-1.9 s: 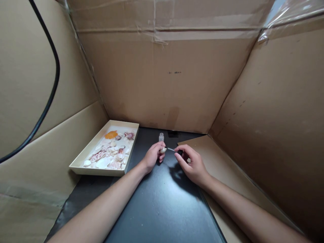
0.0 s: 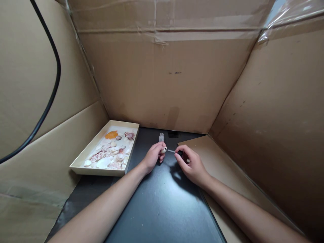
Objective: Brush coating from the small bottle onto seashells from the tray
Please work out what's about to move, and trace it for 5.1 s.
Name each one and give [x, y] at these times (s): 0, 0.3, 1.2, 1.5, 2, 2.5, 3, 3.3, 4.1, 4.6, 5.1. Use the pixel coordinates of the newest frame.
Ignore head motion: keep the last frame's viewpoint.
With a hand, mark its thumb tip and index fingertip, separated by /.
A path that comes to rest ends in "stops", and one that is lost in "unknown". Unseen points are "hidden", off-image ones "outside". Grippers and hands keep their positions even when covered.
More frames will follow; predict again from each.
small white round seashell: [164, 150] [164, 150] [165, 149] [165, 149] [165, 149] [166, 147] [166, 148] [166, 148] [166, 149] [165, 147] [153, 143]
left hand: [165, 148]/[164, 150] [165, 148]/[164, 150] [165, 146]/[163, 148] [164, 146]/[163, 148] [166, 145]/[163, 147] [166, 144]/[164, 147] [166, 145]/[164, 148] [166, 145]/[164, 148] [165, 145]/[164, 148] [165, 144]/[163, 146] [156, 142]/[157, 141]

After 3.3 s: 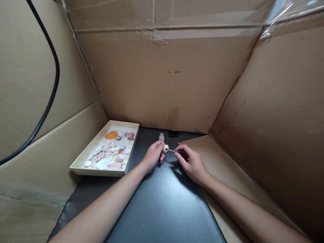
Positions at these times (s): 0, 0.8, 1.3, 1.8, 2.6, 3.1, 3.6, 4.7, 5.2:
small white round seashell: [166, 148] [166, 149] [165, 147] [153, 143] hidden hidden hidden hidden hidden
black-capped applicator brush: [177, 151] [177, 151] [175, 153] [178, 149] [184, 145] [184, 145] [184, 147] stops
small clear bottle: [161, 138] [161, 138] [161, 138] [161, 138] [169, 146] [172, 148] [174, 152] stops
left hand: [166, 145]/[164, 148] [165, 145]/[164, 148] [165, 144]/[163, 146] [156, 142]/[157, 141] [167, 150]/[169, 146] [171, 153]/[172, 149] [173, 157]/[175, 154] [174, 158]/[175, 155] [174, 159]/[176, 155]
right hand: [175, 154]/[175, 153] [175, 153]/[174, 152] [175, 155]/[175, 154] [177, 152]/[176, 152] [185, 146]/[183, 143] [184, 147]/[182, 143] [186, 145]/[181, 143] stops

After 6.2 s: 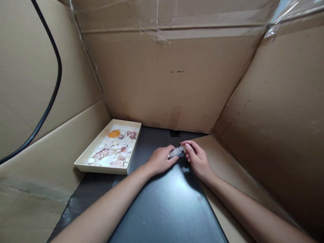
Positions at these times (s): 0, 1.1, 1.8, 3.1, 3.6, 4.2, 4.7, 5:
right hand: [186, 144]/[181, 145] [186, 143]/[182, 144] [184, 145]/[180, 146] [182, 146]/[180, 147] [183, 146]/[182, 147] [183, 144]/[183, 149] [184, 143]/[185, 151] [186, 142]/[186, 149]

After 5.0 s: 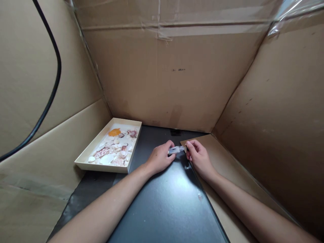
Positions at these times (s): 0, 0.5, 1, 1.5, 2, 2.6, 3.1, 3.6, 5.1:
small white round seashell: hidden hidden hidden hidden [168, 147] [174, 150] [171, 155] hidden [133, 132]
small clear bottle: [175, 150] [172, 146] [163, 140] stops
brown speckled seashell: [133, 134] [133, 134] [133, 134] [133, 134] [133, 134] [133, 134] [133, 134] [133, 134] [167, 149]
left hand: [175, 154]/[174, 151] [171, 151]/[171, 147] [164, 143]/[163, 142] [160, 142]/[159, 139] [172, 149]/[171, 145] [178, 152]/[176, 148] [172, 157]/[174, 156] unknown

